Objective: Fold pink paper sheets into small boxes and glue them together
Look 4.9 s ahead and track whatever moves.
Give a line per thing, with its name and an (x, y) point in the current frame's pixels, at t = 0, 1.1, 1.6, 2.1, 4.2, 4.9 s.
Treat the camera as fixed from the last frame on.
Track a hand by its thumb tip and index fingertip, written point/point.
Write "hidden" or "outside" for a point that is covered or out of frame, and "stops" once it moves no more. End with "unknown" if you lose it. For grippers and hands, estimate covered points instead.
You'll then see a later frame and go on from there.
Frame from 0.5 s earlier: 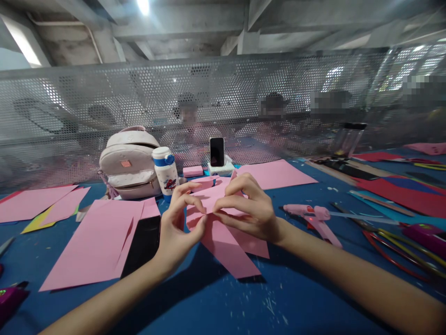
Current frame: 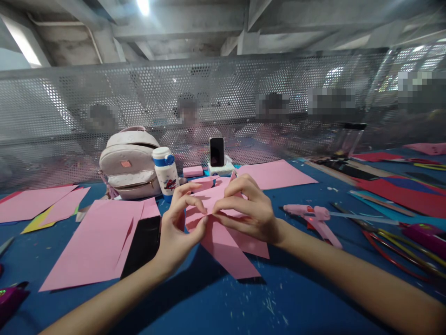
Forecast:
partly folded pink paper box: (213, 219) (210, 206) (209, 197) (205, 189) (197, 192) (194, 192)
left hand: (206, 214)/(204, 215) (218, 220)/(191, 175) (216, 217)/(189, 172) (214, 215)/(173, 168) unknown
right hand: (214, 211)/(213, 209) (217, 211)/(216, 207) (220, 203)/(218, 202) (220, 199)/(219, 199) (215, 212)/(213, 207) (215, 209)/(214, 209)

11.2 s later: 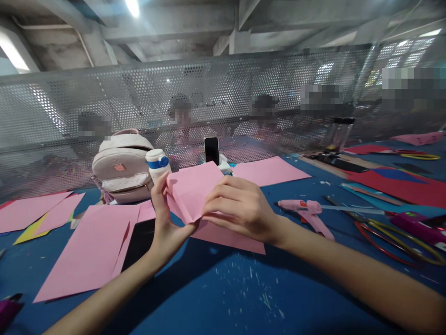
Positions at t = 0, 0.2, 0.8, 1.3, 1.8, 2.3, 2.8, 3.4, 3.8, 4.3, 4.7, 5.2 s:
left hand: (206, 216)/(167, 174) (205, 216)/(167, 174) (203, 214)/(168, 174) (203, 214)/(168, 174) (203, 214)/(169, 174) (205, 215)/(170, 175) (207, 215)/(172, 175) (206, 216)/(175, 176) stops

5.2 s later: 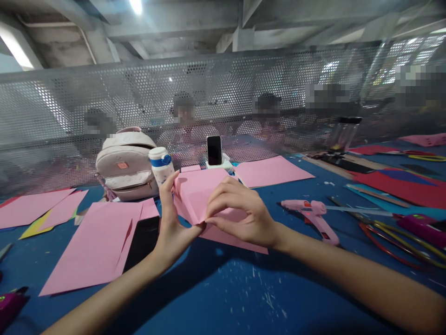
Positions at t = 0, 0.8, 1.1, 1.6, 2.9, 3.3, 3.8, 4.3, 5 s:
partly folded pink paper box: (199, 195) (199, 194) (200, 195) (201, 200) (202, 202) stops
left hand: (214, 217)/(181, 173) (205, 211)/(179, 172) (205, 212)/(179, 172) (210, 215)/(185, 175) (213, 218)/(190, 177) (216, 219)/(194, 180) (209, 214)/(193, 180) stops
right hand: (205, 219)/(208, 220) (209, 212)/(208, 209) (207, 213)/(207, 211) (205, 217)/(205, 214) (204, 218)/(205, 219) (204, 221)/(206, 225) (204, 217)/(206, 218) (203, 217)/(204, 219) (204, 210)/(210, 215)

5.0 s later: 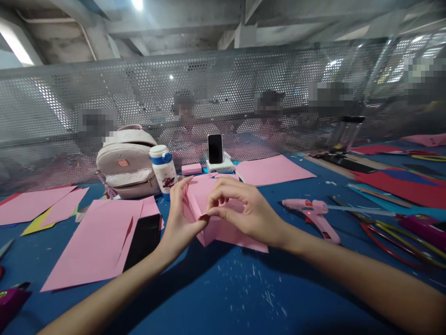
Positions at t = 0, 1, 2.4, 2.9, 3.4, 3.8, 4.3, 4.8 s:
left hand: (209, 211)/(197, 179) (208, 211)/(193, 178) (202, 203)/(188, 175) (202, 204)/(187, 175) (205, 209)/(189, 175) (203, 205)/(188, 175) (200, 198)/(186, 177) (198, 198)/(186, 177)
right hand: (205, 209)/(211, 214) (209, 208)/(209, 210) (215, 198)/(214, 199) (215, 198)/(214, 199) (214, 201)/(216, 204) (215, 196)/(219, 204) (217, 192)/(221, 201) (219, 192)/(225, 194)

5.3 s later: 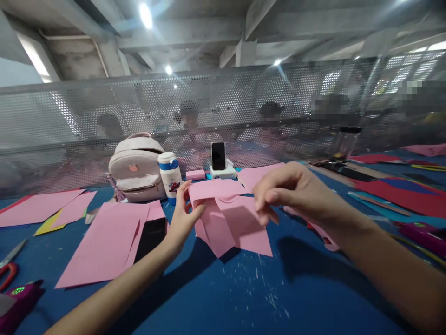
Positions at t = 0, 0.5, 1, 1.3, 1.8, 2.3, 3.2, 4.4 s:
partly folded pink paper box: (215, 208) (220, 210) (228, 223) (224, 219) (221, 218) stops
left hand: (204, 201)/(193, 181) (215, 217)/(203, 182) (229, 241)/(216, 199) (226, 263)/(249, 243) (216, 247)/(236, 228) (216, 249)/(238, 232) (219, 249)/(243, 233) (220, 254)/(244, 236)
right hand: (258, 199)/(260, 214) (313, 278)/(293, 254) (244, 212)/(229, 203) (251, 214)/(242, 201) (248, 226)/(240, 205) (247, 222)/(235, 210) (247, 223)/(235, 211) (249, 213)/(255, 226)

